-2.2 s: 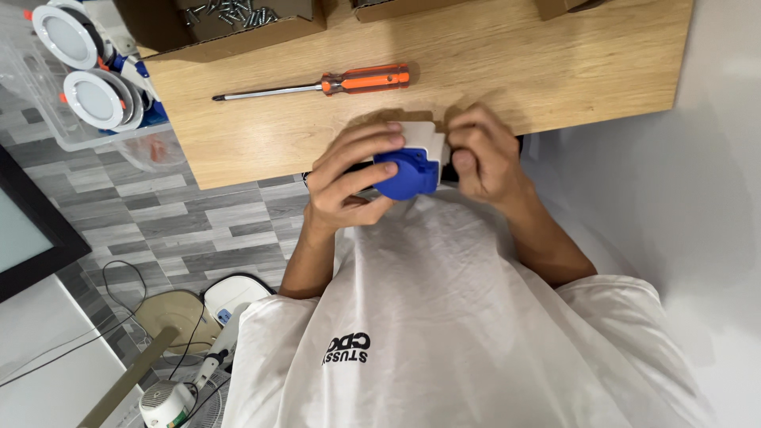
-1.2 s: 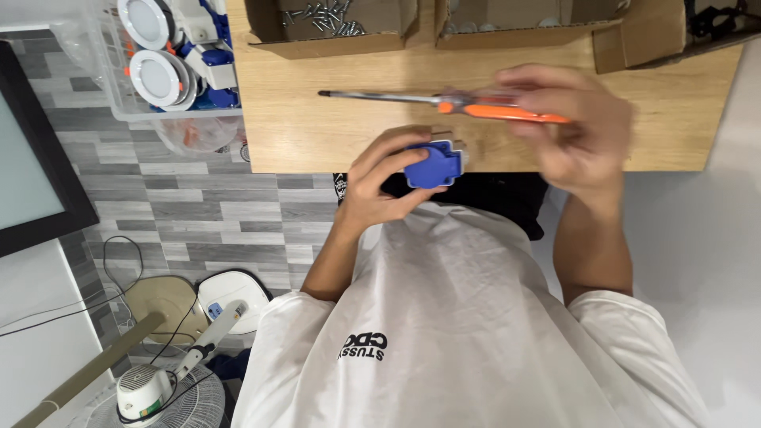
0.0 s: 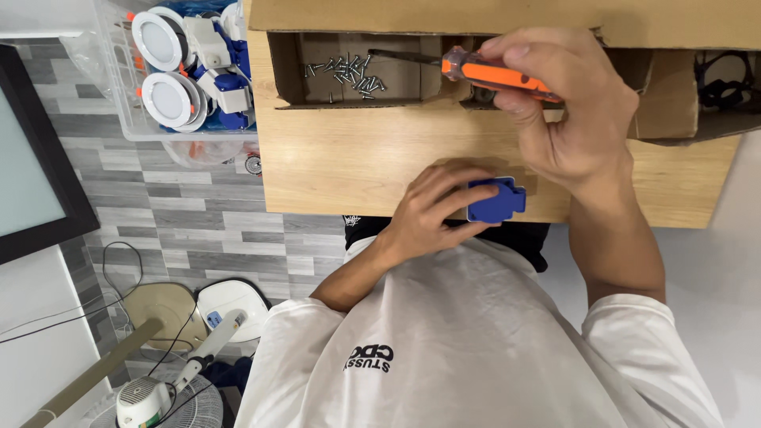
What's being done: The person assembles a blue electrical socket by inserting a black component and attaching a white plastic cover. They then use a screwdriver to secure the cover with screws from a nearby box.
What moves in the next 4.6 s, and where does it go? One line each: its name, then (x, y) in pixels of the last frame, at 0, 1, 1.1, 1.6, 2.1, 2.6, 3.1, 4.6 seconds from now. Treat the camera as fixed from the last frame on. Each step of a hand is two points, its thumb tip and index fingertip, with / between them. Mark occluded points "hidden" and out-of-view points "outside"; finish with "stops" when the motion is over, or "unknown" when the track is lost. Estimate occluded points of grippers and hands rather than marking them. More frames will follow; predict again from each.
orange-handled screwdriver: (452, 64) (579, 181) (611, 207) (659, 227) (649, 245) (643, 280) (713, 328) (637, 272)
small silver screw: hidden (403, 100) (412, 112) (434, 151) (446, 191) (472, 202) (517, 213) (541, 223)
left hand: (496, 217)/(493, 190) (500, 237)/(491, 190) (482, 233)/(471, 189) (433, 187)/(417, 162) (450, 195)/(451, 187) (468, 189)/(468, 187) (515, 200)/(509, 193) (523, 228)/(521, 179)
right hand: (508, 83)/(508, 60) (690, 163)/(732, 113) (739, 191)/outside outside/(754, 193) outside/(726, 222) (747, 300)/(714, 239) outside/(755, 200) (556, 214)/(633, 184)

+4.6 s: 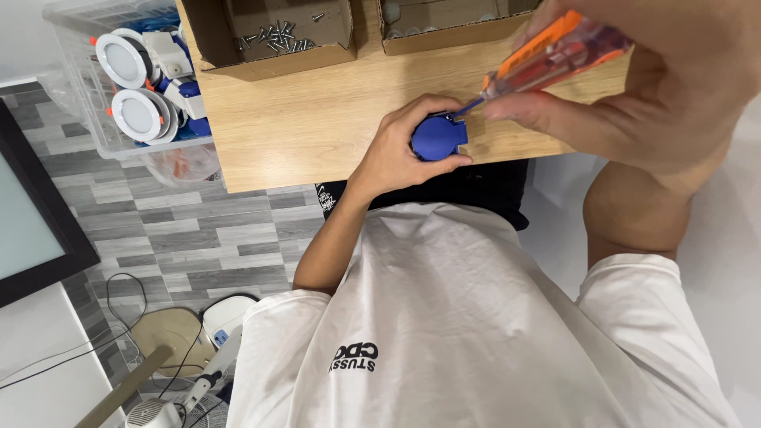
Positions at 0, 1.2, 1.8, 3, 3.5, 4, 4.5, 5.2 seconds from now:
orange-handled screwdriver: (493, 88) (481, 93) (482, 95) (479, 102) (480, 105) (477, 110) stops
right hand: (463, 103)/(528, 54) (472, 112)/(502, 28) (486, 120)/(509, 18) (496, 125)/(513, 37) (497, 106)/(517, 25) (490, 110)/(494, 39) (458, 153)/(496, 65) (448, 165)/(480, 68)

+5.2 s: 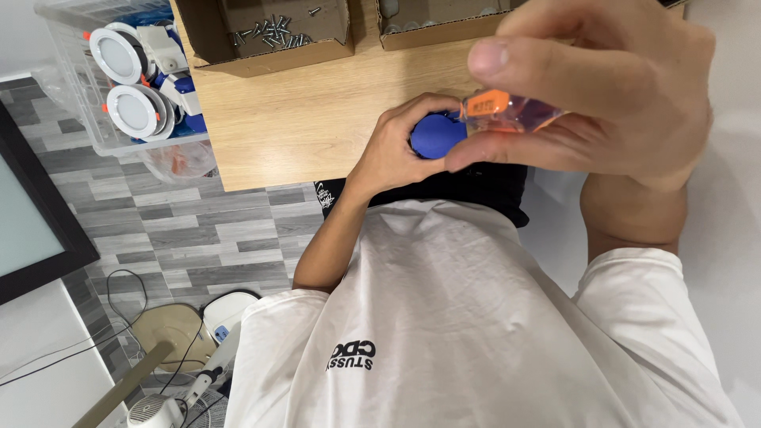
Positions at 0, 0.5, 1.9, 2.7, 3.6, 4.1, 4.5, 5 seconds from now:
orange-handled screwdriver: (471, 109) (471, 110) (470, 112) (472, 111) (475, 121) (470, 105) (461, 37) (353, 2)
right hand: (445, 163)/(478, 62) (455, 145)/(482, 64) (454, 155)/(486, 84) (452, 156)/(484, 67) (478, 146)/(517, 93) (443, 116)/(493, 51) (519, 19)/(551, 7) (366, 17)/outside

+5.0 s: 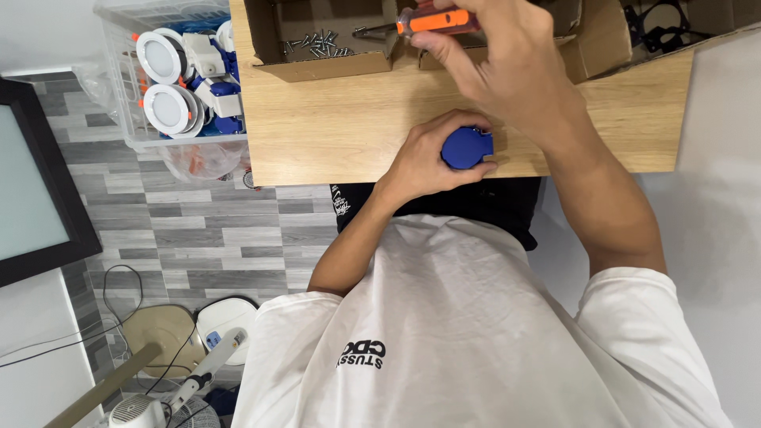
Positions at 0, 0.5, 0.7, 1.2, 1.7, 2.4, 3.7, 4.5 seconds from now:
orange-handled screwdriver: (407, 24) (423, 15) (454, 9) (565, 62) (573, 126) (577, 142) (614, 175) (584, 160)
small silver screw: (357, 31) (347, 27) (353, 13) (383, 43) (394, 119) (407, 133) (450, 169) (483, 158)
left hand: (493, 165)/(487, 127) (494, 166)/(486, 128) (494, 167)/(488, 129) (446, 152)/(432, 106) (407, 129)/(392, 106) (412, 134)/(408, 127) (456, 181)/(439, 142) (462, 170)/(471, 137)
right hand: (416, 37)/(439, 6) (441, 25)/(476, 3) (489, 11)/outside (634, 81)/(704, 54) (645, 139)/(700, 113) (648, 155)/(704, 134) (732, 199)/(708, 146) (666, 177)/(654, 152)

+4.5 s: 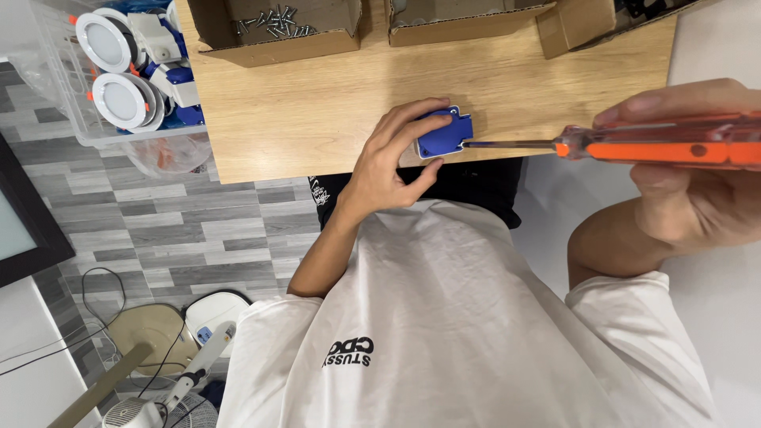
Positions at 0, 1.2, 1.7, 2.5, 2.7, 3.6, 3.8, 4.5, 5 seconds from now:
orange-handled screwdriver: (568, 144) (546, 143) (540, 140) (535, 152) (532, 154) (529, 156) (531, 157) (528, 160) (521, 154)
right hand: (656, 161)/(642, 133) (549, 169)/(603, 117) (575, 181)/(579, 109) (565, 201)/(596, 140) (592, 181)/(550, 118) (572, 205)/(562, 134) (626, 171)/(579, 131) (583, 211)/(553, 118) (543, 204)/(572, 171)

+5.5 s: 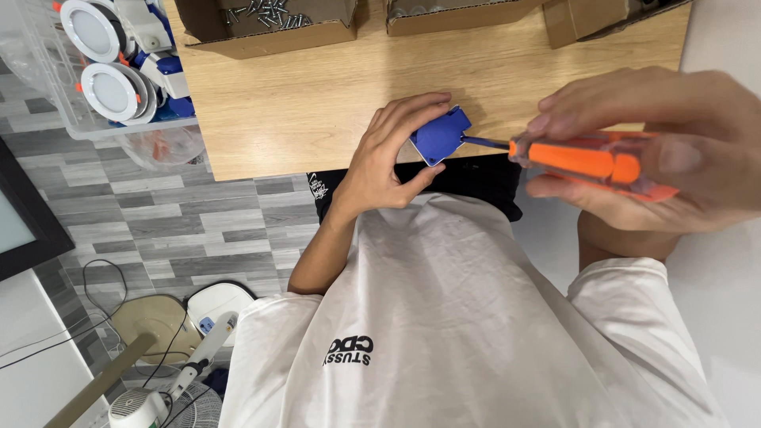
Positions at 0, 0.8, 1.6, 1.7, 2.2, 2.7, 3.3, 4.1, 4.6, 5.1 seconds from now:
right hand: (545, 198)/(549, 129) (567, 185)/(535, 129) (603, 162)/(527, 152) (558, 217)/(527, 143) (601, 165)/(529, 151) (567, 187)/(517, 127) (561, 177)/(523, 159) (583, 174)/(516, 159) (597, 130)/(510, 130) (611, 171)/(539, 137)

